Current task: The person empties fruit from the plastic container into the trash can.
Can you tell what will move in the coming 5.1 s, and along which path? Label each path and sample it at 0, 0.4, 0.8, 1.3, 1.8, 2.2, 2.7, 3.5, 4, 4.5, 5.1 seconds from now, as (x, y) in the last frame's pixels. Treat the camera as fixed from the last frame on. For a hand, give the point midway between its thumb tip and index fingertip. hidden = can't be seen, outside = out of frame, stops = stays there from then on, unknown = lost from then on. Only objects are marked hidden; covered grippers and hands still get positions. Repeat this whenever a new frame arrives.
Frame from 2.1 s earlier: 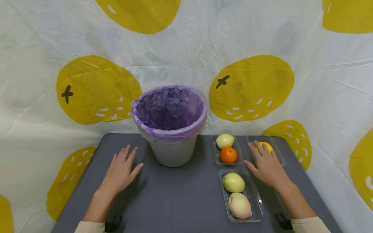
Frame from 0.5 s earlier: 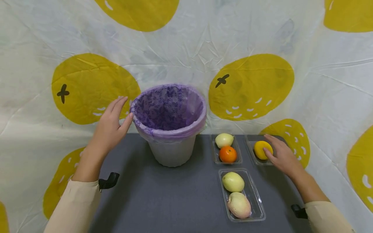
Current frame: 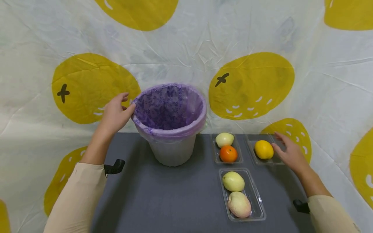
clear plastic container: (266, 150) (266, 150) (266, 150) (266, 150) (264, 149) (264, 149) (264, 150) (264, 148) (263, 144) (258, 140) (249, 126)
round yellow fruit: (263, 150) (263, 150) (263, 150) (263, 150) (265, 149) (263, 149) (263, 150) (264, 147) (263, 141) (254, 141) (245, 130)
right hand: (278, 139) (284, 136) (286, 138) (284, 142) (279, 147) (278, 150) (278, 151) (278, 148) (278, 141) (271, 135) (262, 122)

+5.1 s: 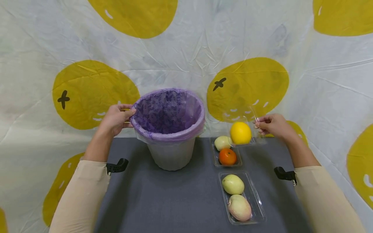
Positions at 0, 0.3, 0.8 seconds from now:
clear plastic container: (245, 129) (239, 118) (233, 106)
round yellow fruit: (241, 133) (237, 126) (231, 112)
right hand: (260, 124) (255, 115) (249, 102)

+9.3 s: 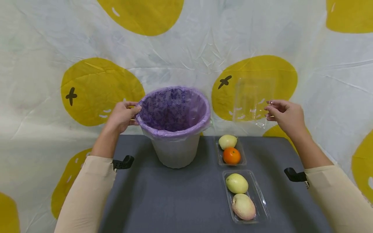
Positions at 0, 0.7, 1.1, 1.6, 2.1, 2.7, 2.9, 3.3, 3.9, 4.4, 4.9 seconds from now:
clear plastic container: (254, 101) (263, 126) (268, 139) (266, 150) (268, 152) stops
right hand: (271, 106) (281, 127) (284, 137) (285, 146) (286, 149) (286, 150) (285, 149) (289, 146) (287, 142) (271, 139) (254, 139)

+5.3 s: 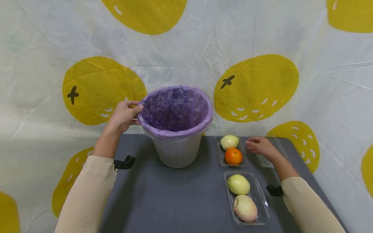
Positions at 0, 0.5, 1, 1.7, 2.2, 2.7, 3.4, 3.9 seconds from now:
clear plastic container: (232, 151) (232, 151) (233, 152) (235, 149) (238, 140) (241, 129) (246, 106) (242, 87)
orange tangerine: (233, 157) (233, 157) (234, 157) (237, 153) (240, 145) (242, 134) (247, 110) (242, 93)
pale yellow lemon: (230, 142) (230, 142) (230, 143) (232, 139) (235, 130) (237, 119) (243, 93) (238, 75)
right hand: (251, 142) (246, 148) (246, 150) (249, 147) (253, 138) (256, 126) (261, 103) (257, 84)

